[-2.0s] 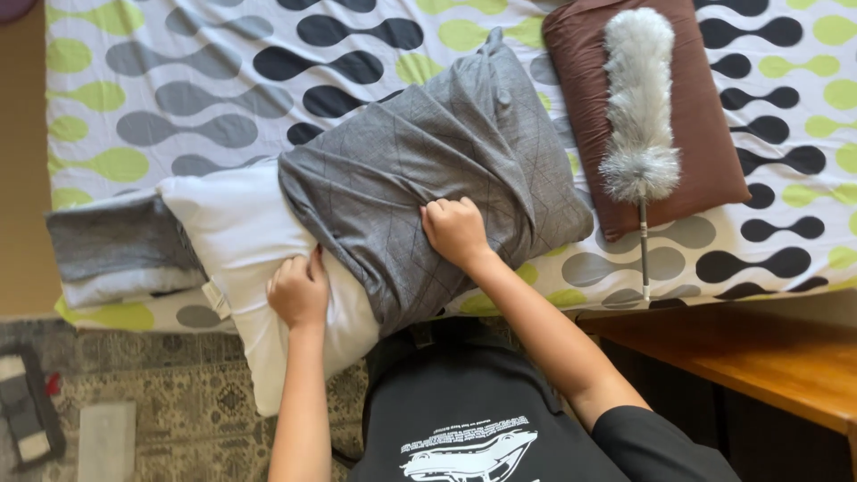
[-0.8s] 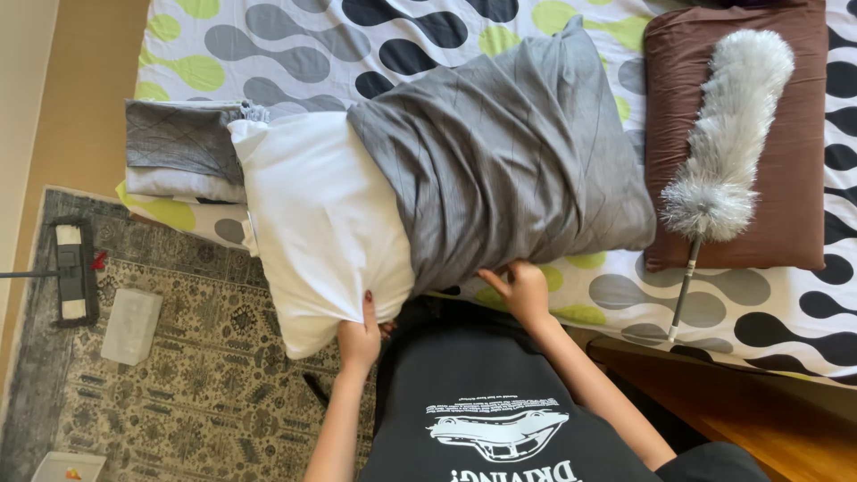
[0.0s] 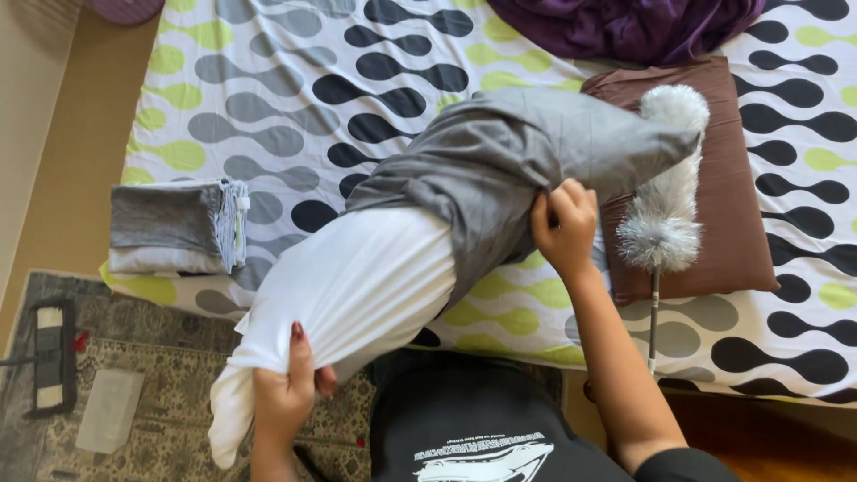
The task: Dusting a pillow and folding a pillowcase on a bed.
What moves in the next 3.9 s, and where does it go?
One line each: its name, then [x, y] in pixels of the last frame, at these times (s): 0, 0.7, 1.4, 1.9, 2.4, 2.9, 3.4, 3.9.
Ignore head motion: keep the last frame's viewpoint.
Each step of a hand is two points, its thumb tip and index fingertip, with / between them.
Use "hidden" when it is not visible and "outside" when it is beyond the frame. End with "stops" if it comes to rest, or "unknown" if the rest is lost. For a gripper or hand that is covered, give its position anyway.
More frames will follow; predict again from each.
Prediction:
white pillow: [362, 288] [293, 262] [268, 284] [338, 294] [333, 283] [316, 263] [318, 247] [336, 262]
gray pillowcase: [502, 174] [474, 145] [499, 226] [517, 233] [505, 228] [492, 219] [492, 227] [493, 249]
left hand: [298, 338]/[318, 351] [308, 257]/[276, 271] [204, 189]/[212, 209] [304, 333]/[300, 361] [313, 391]/[333, 384] [184, 363]/[203, 351] [234, 342]/[221, 362] [350, 172]/[348, 169]
right hand: [549, 193]/[559, 211] [482, 211]/[490, 220] [596, 197]/[593, 205] [547, 270]/[558, 269] [530, 302]/[545, 311] [578, 276]/[578, 280] [570, 311]/[574, 323] [637, 190]/[627, 198]

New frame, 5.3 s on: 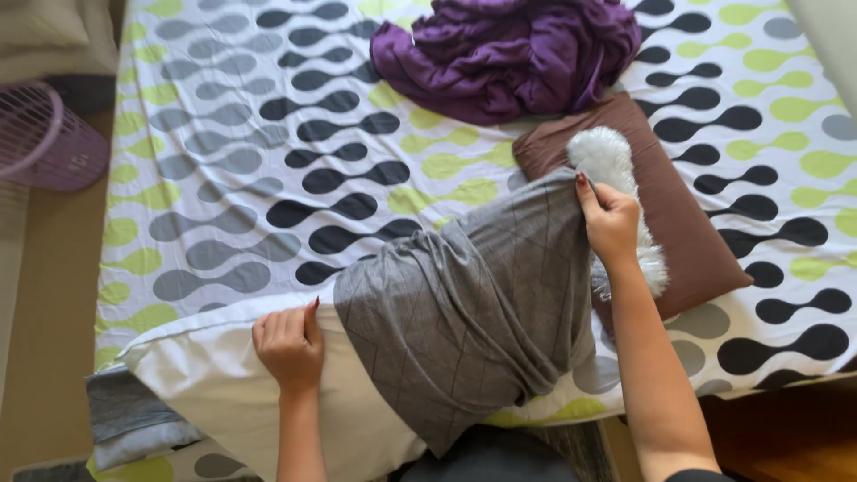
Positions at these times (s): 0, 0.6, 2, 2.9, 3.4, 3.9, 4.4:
white pillow: [321, 382] [243, 478] [262, 473] [330, 339] [342, 344] [342, 344] [331, 342]
gray pillowcase: [469, 301] [479, 336] [449, 400] [512, 294] [496, 299] [500, 307] [500, 299]
left hand: [313, 300]/[306, 315] [184, 422]/[193, 429] [267, 405]/[250, 394] [359, 417]/[366, 409] [348, 270]/[351, 279] [370, 244]/[362, 242] [350, 250]/[341, 265]
right hand: [583, 178]/[594, 212] [821, 221]/[796, 237] [553, 331]/[549, 311] [587, 385]/[591, 365] [586, 292]/[586, 281] [485, 201]/[495, 177] [599, 182]/[603, 194]

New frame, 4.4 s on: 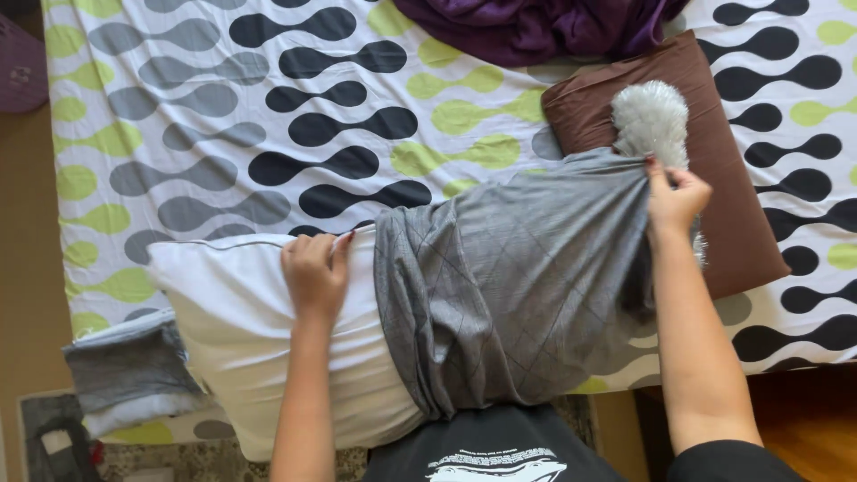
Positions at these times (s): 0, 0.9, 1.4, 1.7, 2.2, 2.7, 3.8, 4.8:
white pillow: [328, 341] [313, 295] [318, 287] [320, 289] [326, 316] [351, 351] [374, 370] [367, 328]
gray pillowcase: [516, 281] [499, 227] [507, 230] [517, 230] [527, 230] [555, 225] [515, 275] [505, 266]
left hand: [348, 238]/[338, 253] [301, 311]/[294, 293] [357, 365]/[378, 366] [369, 363]/[388, 360] [371, 384]/[388, 405] [373, 462]/outside [341, 244]/[343, 238] [335, 239]/[335, 251]
right hand: [653, 156]/[654, 169] [587, 258]/[613, 245] [499, 330]/[529, 323] [514, 321]/[524, 326] [561, 288]/[540, 309] [656, 261]/[641, 282] [532, 215]/[529, 217] [511, 164]/[512, 174]

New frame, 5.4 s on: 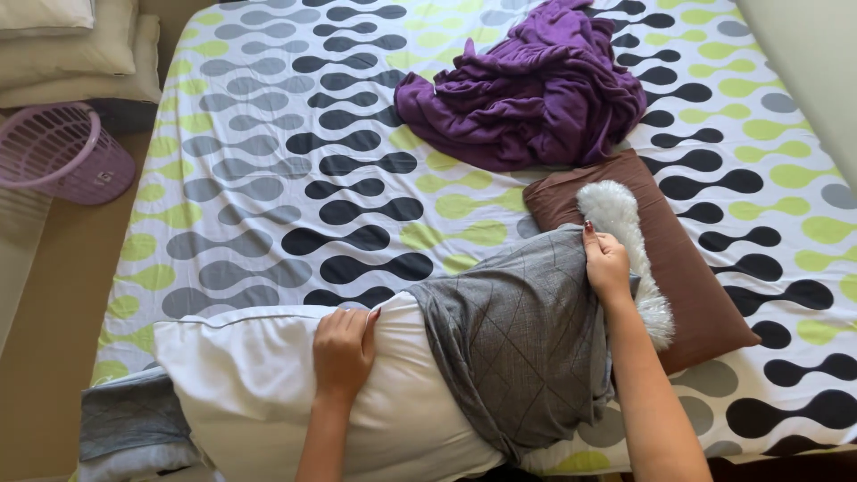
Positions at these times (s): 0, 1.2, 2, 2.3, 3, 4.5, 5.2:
white pillow: [375, 395] [384, 389] [375, 352] [382, 359] [394, 376] [380, 351] [375, 355]
gray pillowcase: [522, 335] [590, 332] [535, 306] [542, 304] [659, 316] [568, 395] [471, 377]
left hand: [377, 310]/[368, 321] [344, 340]/[336, 336] [431, 434]/[434, 384] [415, 397]/[436, 378] [341, 414]/[366, 391] [446, 366]/[456, 351] [252, 365]/[221, 355]
right hand: [586, 226]/[581, 241] [702, 256]/[698, 270] [535, 380]/[523, 396] [541, 371]/[531, 390] [824, 347]/[783, 362] [615, 354]/[609, 348] [544, 363]/[552, 345]

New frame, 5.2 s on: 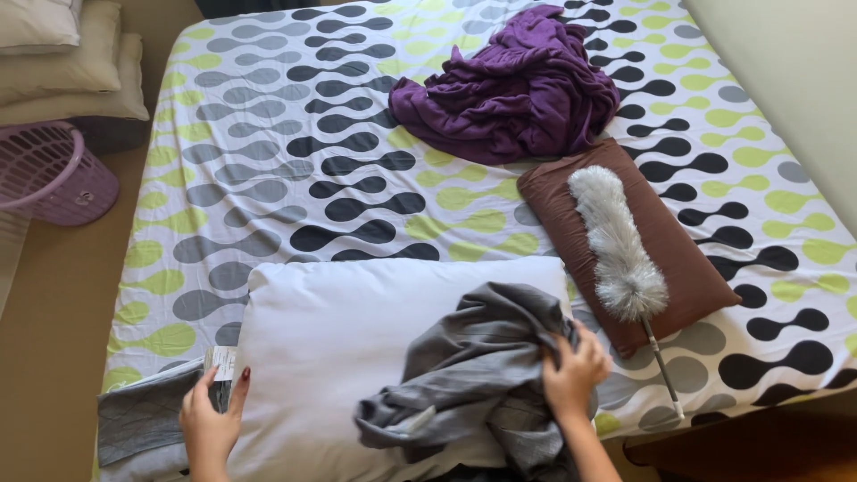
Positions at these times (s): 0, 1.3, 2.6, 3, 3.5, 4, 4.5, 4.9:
white pillow: [382, 355] [411, 286] [482, 297] stops
gray pillowcase: [475, 375] [542, 298] [498, 317] [487, 348] [495, 341] [465, 358] [481, 351] [493, 348]
left hand: [252, 377]/[218, 371] [244, 360]/[234, 356] [357, 288]/[354, 284] [498, 371]/[470, 304] [401, 359]/[399, 310] [358, 381]/[358, 343] [348, 342]/[366, 332] [339, 366]/[337, 333]
right hand: [545, 354]/[551, 336] [624, 268]/[627, 256] [577, 320]/[620, 240] [521, 312]/[527, 308] [559, 359]/[576, 306] [567, 373]/[579, 361] [590, 348]/[589, 328] [691, 327]/[667, 304]

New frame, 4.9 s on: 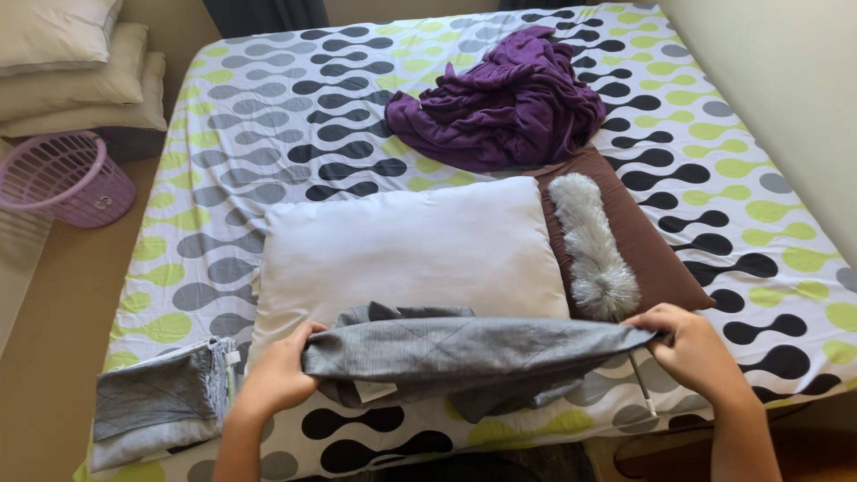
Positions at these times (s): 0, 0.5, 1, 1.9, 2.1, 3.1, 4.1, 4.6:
gray pillowcase: [469, 355] [463, 339] [447, 300] [430, 321] [422, 262] [498, 254] [445, 283] [444, 292]
left hand: [322, 367]/[323, 336] [275, 304]/[302, 276] [351, 396]/[367, 370] [339, 426]/[339, 427] [327, 325]/[331, 316] [379, 356]/[378, 363] [320, 332]/[339, 330] [459, 402]/[442, 424]
right hand: [658, 342]/[635, 319] [642, 267]/[627, 243] unknown

